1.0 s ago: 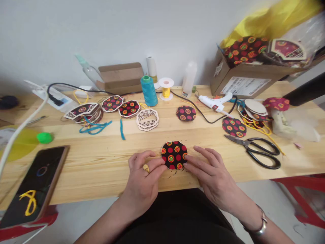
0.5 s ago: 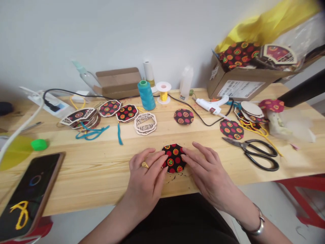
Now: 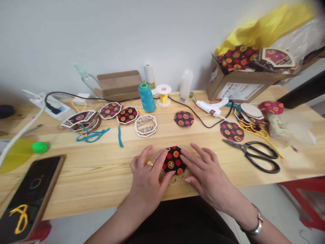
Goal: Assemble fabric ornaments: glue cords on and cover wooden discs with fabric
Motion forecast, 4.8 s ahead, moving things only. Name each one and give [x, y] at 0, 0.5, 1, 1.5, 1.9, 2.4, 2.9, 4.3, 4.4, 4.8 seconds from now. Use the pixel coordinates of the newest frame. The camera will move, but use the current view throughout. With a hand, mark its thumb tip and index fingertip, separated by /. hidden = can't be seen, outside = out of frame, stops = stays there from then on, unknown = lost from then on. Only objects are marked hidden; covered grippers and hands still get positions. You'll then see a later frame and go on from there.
wooden disc with patterned fabric on one side: [174, 160] [172, 161] [173, 160] [173, 160] [174, 160] [174, 161] [175, 160] [176, 164] stops
left hand: [170, 168]/[167, 152] [164, 164]/[167, 142] [160, 165]/[163, 148] [167, 169]/[167, 164] [169, 169]/[169, 151] [172, 171]/[167, 147] [179, 169]/[175, 142] [157, 155]/[156, 141] [161, 158]/[156, 142] [162, 162]/[159, 149]
right hand: [186, 176]/[180, 158] [173, 180]/[170, 153] [181, 184]/[177, 155] [186, 196]/[180, 166] [181, 200]/[176, 163] [190, 182]/[187, 154] [199, 170]/[194, 153] [189, 161]/[189, 168] [187, 161]/[189, 168] [187, 157]/[182, 154]

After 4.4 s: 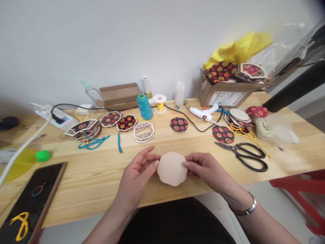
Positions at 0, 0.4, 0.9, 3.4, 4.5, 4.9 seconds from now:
translucent plastic glue bottle: [179, 96] [179, 96] [179, 96] [179, 95] [183, 183] [204, 178]
left hand: [158, 160]/[153, 146] [159, 165]/[156, 153] [161, 178]/[166, 172] [154, 172]/[156, 166] [186, 218]/[189, 208] [180, 213]/[175, 183]
right hand: [182, 163]/[184, 170] [182, 159]/[177, 157] [178, 186]/[171, 170] [175, 96]/[178, 96] [184, 199]/[173, 197] [195, 175]/[193, 164]

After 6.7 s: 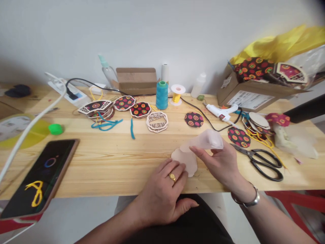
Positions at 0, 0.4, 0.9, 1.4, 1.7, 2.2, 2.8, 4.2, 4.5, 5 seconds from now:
translucent plastic glue bottle: [205, 142] [213, 142] [218, 143] [202, 142] [205, 142] [216, 142] [216, 142] [194, 152] [195, 150] [196, 159]
left hand: [197, 203]/[190, 173] [196, 203]/[190, 174] [196, 203]/[190, 174] [196, 203]/[190, 173] [197, 203]/[190, 174] [196, 201]/[190, 173] [183, 191]/[181, 174] [183, 193]/[180, 174] stops
right hand: [192, 147]/[199, 147] [200, 145]/[206, 148] [205, 147]/[211, 148] [189, 147]/[196, 146] [192, 146]/[198, 145] [202, 144]/[209, 147] [202, 145]/[209, 147] [183, 160]/[189, 155] [184, 157]/[191, 153] [185, 169]/[190, 160]

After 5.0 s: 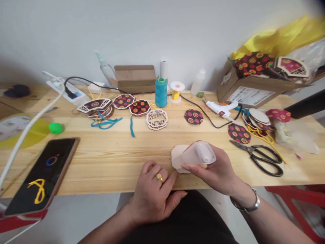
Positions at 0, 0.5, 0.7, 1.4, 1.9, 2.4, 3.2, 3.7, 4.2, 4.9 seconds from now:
translucent plastic glue bottle: [196, 155] [196, 146] [198, 150] [231, 144] [226, 148] [227, 151] [229, 162] [231, 158] [233, 160] [211, 170]
left hand: [182, 190]/[180, 173] [182, 189]/[179, 172] [179, 187]/[177, 172] [180, 173]/[182, 167] [181, 171]/[182, 165] [181, 171]/[182, 165] [181, 171]/[181, 164] [181, 171]/[181, 164] [166, 160]/[170, 146] [169, 164]/[177, 147]
right hand: [185, 165]/[189, 156] [184, 153]/[192, 151] [185, 159]/[191, 152] [214, 147]/[220, 149] [210, 151]/[218, 153] [211, 153]/[219, 155] [213, 167]/[224, 168] [214, 161]/[225, 164] [215, 164]/[221, 164] [196, 177]/[202, 168]

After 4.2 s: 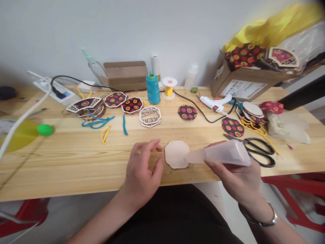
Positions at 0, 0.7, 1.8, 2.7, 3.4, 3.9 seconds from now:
translucent plastic glue bottle: [223, 153] [201, 164] [199, 162] [213, 166] [225, 156] [203, 145]
left hand: [159, 156]/[161, 142] [162, 161]/[169, 144] [163, 161]/[173, 145] [165, 161]/[172, 145] [165, 161]/[172, 145] [172, 167]/[171, 143]
right hand: [205, 158]/[212, 158] [187, 171]/[193, 163] [184, 168]/[188, 160] [196, 170]/[204, 164] [208, 159]/[217, 161] [188, 150]/[198, 150]

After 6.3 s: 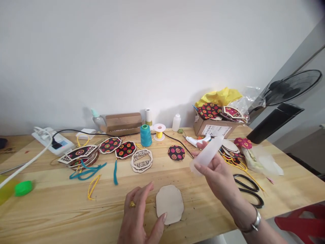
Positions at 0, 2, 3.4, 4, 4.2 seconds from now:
translucent plastic glue bottle: [208, 154] [172, 126] stops
round dark fabric piece with red and yellow pattern: [217, 167] [217, 167] [219, 165] [216, 159] [193, 193]
left hand: [156, 210]/[152, 185] [167, 183]/[171, 172] [167, 183]/[173, 167] [163, 204]/[163, 184] [154, 190]/[174, 187]

